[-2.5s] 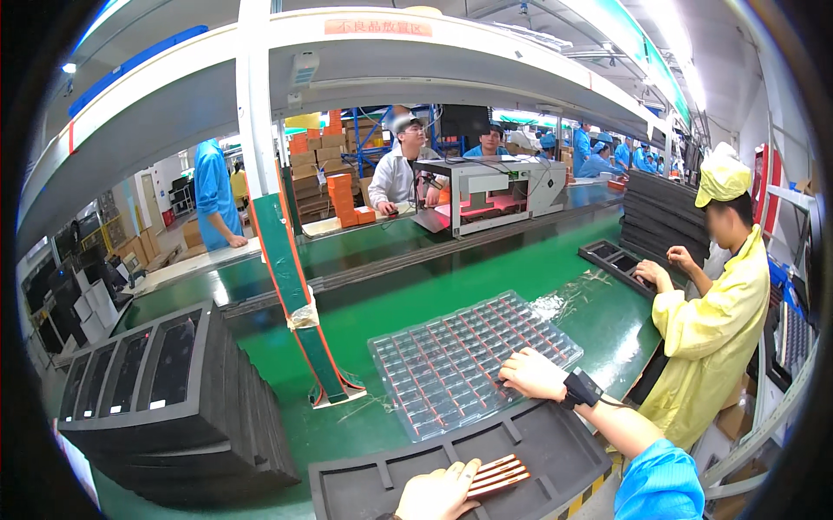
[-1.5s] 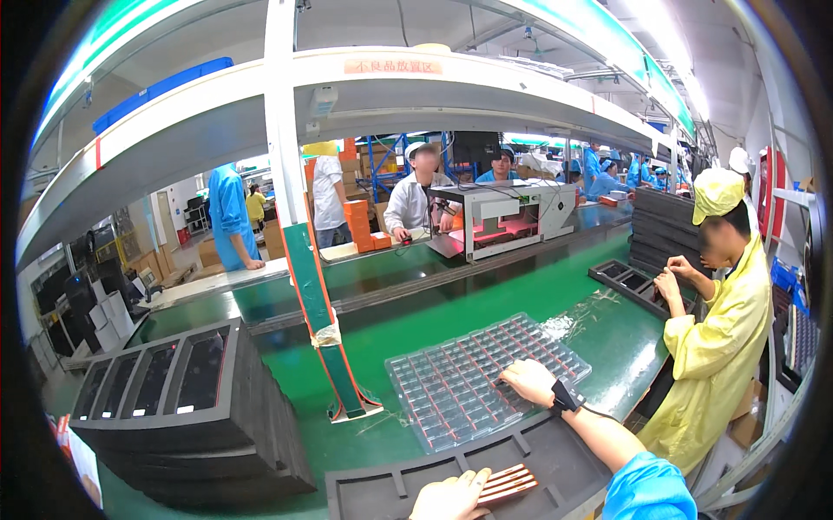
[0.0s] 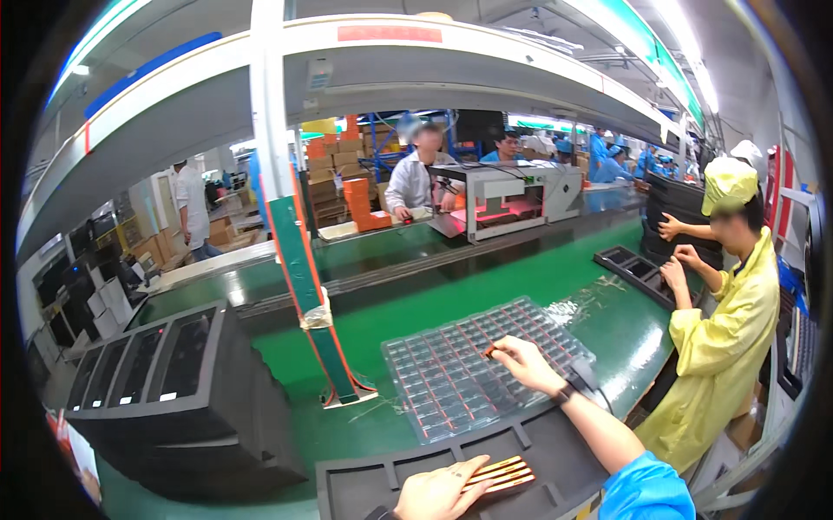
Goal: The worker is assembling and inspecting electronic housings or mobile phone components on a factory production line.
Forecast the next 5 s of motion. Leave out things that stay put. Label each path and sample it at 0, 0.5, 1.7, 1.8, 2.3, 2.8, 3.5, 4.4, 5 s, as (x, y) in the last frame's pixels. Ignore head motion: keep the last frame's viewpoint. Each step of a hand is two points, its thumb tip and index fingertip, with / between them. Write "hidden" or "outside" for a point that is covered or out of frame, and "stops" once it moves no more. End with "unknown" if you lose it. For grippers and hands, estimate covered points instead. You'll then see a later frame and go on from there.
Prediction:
left hand: (482, 487)/(480, 456) (466, 471)/(467, 460) (483, 470)/(484, 452) (483, 470)/(484, 452) unknown
right hand: (493, 357)/(490, 354) (481, 474)/(463, 464) outside outside outside outside (495, 472)/(486, 460) (510, 463)/(507, 460) (501, 478)/(496, 465)

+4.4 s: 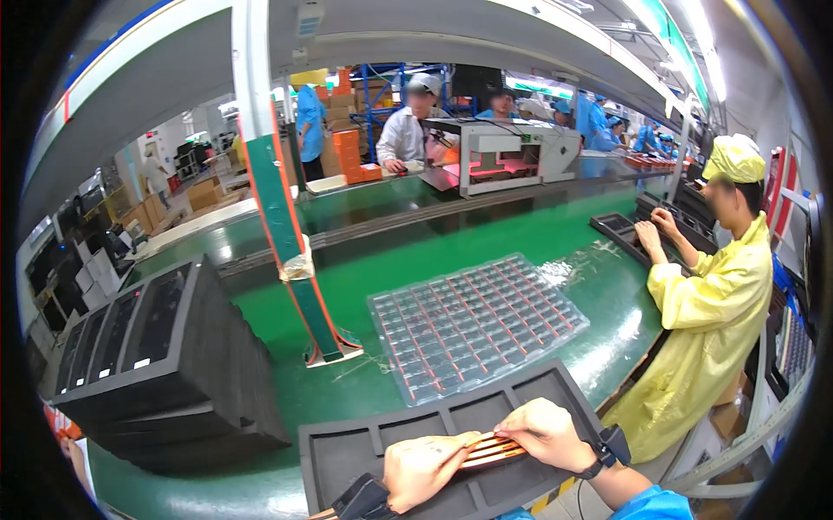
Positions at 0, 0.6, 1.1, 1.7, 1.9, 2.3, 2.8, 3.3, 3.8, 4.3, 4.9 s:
left hand: (470, 449)/(475, 435) (477, 447)/(486, 426) (477, 444)/(487, 423) (479, 446)/(486, 426) stops
right hand: (508, 432)/(505, 429) (499, 449)/(495, 434) (516, 429)/(519, 422) (514, 437)/(516, 435) (512, 439)/(514, 433) (508, 461)/(510, 443) (490, 449)/(487, 435) (522, 439)/(526, 431) (515, 465)/(523, 450) (485, 450)/(484, 444) (518, 444)/(522, 444)

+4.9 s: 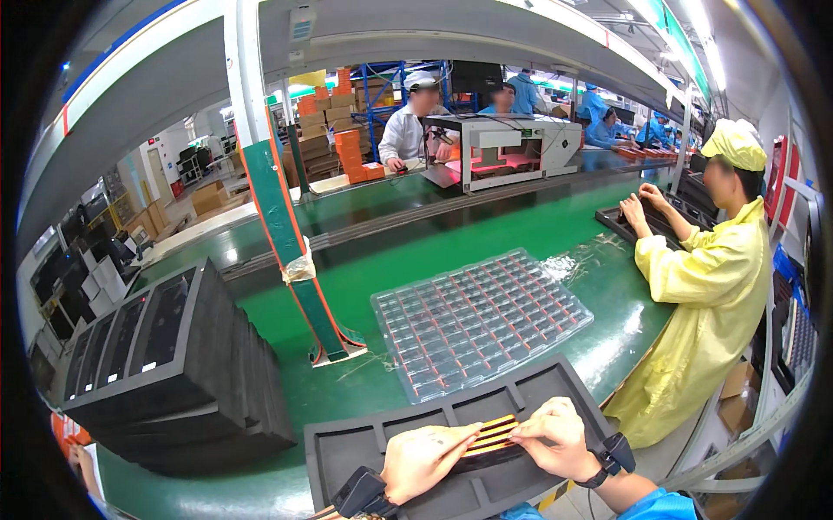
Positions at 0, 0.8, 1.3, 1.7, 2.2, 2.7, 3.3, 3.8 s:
black foam tray: (456, 445) (456, 445) (456, 445) (456, 445) (456, 445) (456, 445) (512, 389) (616, 278)
set of orange-edged phones: (482, 438) (472, 433) (453, 431) (404, 465) (463, 454) (461, 445) (520, 393) (620, 278)
left hand: (470, 441)/(477, 425) (467, 467)/(458, 427) (434, 433)/(445, 430) (390, 468)/(391, 461) (354, 480)/(349, 458) (312, 490)/(298, 464) (338, 352)/(399, 342) (423, 479)/(418, 394)
right hand: (513, 438)/(517, 439) (498, 465)/(509, 442) (479, 443)/(467, 426) (533, 434)/(534, 405) (567, 427)/(569, 395) (590, 408)/(600, 380) (635, 439)/(625, 425) (662, 343)/(653, 335)

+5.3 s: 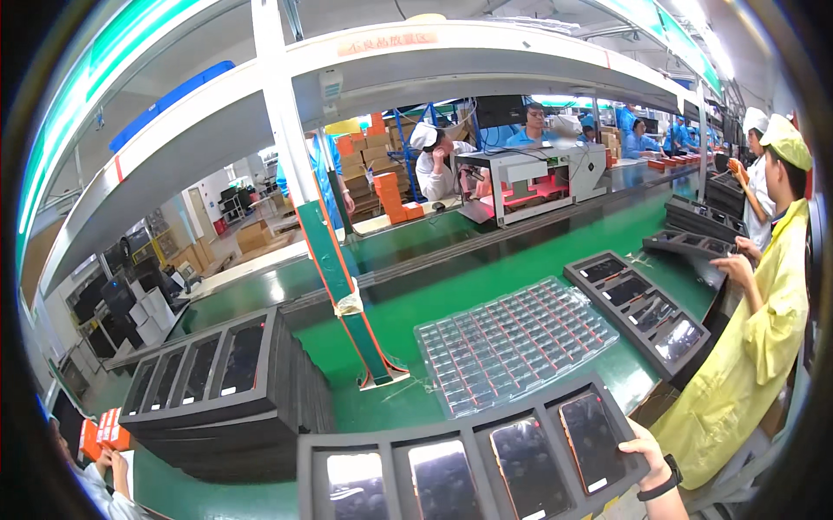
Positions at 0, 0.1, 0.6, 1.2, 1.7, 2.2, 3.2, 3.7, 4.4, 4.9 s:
black foam tray: (475, 468) (481, 469) (490, 451) stops
set of orange-edged phones: (482, 473) (487, 472) (522, 450) (500, 459) (491, 454) (493, 453) (544, 442) (532, 446) (526, 444) (507, 461)
left hand: outside outside (405, 516)/(388, 485) (405, 495)/(386, 461) (471, 485)/(435, 458) (480, 484)/(478, 468) (530, 454)/(511, 435) (533, 439)/(523, 423) (511, 476)/(518, 423) (505, 483)/(493, 447)
right hand: (622, 446)/(605, 415) (620, 442)/(607, 413) (577, 438)/(580, 408) (582, 422)/(584, 401) (527, 459)/(536, 428) (524, 454)/(528, 426) (567, 444)/(570, 419) (554, 445)/(556, 417) (581, 417)/(556, 406) (529, 439)/(513, 423)

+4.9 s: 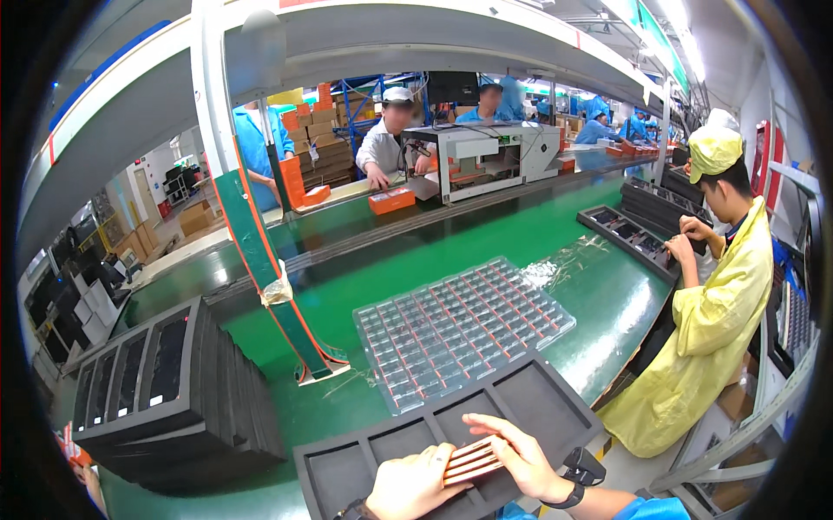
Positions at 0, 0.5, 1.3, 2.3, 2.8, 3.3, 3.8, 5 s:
left hand: (469, 485)/(453, 447) (448, 493)/(437, 451) stops
right hand: (492, 440)/(473, 420) (481, 394)/(472, 375) (470, 320)/(469, 316) (464, 312)/(461, 307) (464, 304)/(461, 298) stops

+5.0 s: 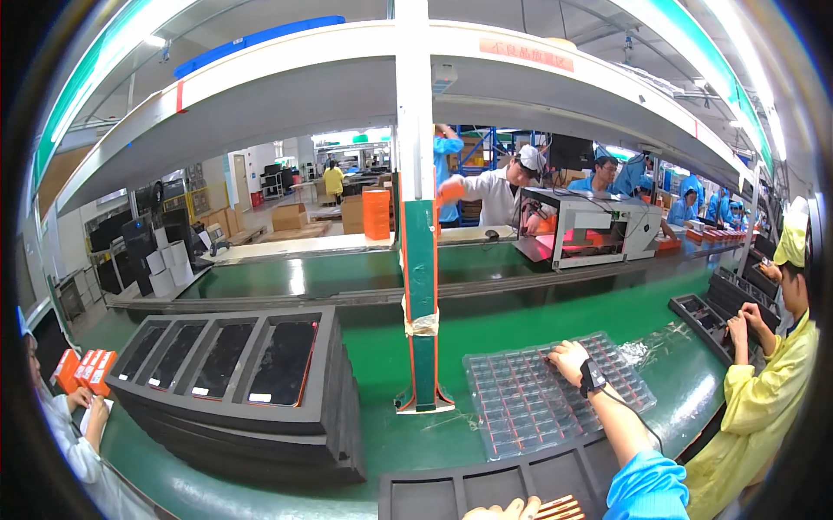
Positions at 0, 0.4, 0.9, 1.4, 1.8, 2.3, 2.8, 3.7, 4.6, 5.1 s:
set of orange-edged phones: (552, 510) (548, 510) (529, 504) (537, 516) (537, 513) (546, 513) (539, 515) (535, 516) (541, 515) (534, 517)
left hand: outside/(531, 500) outside/(529, 498) (534, 516)/(531, 492) outside/(535, 509) outside/(530, 516) outside/(532, 515) outside/(530, 514) stops
right hand: (555, 363)/(551, 360) (554, 358)/(552, 356) (550, 510)/(546, 504) (550, 514)/(552, 506) (548, 517)/(556, 509) (570, 496)/(569, 489) (560, 500)/(558, 495) outside (560, 510)/(564, 505) outside/(550, 516)

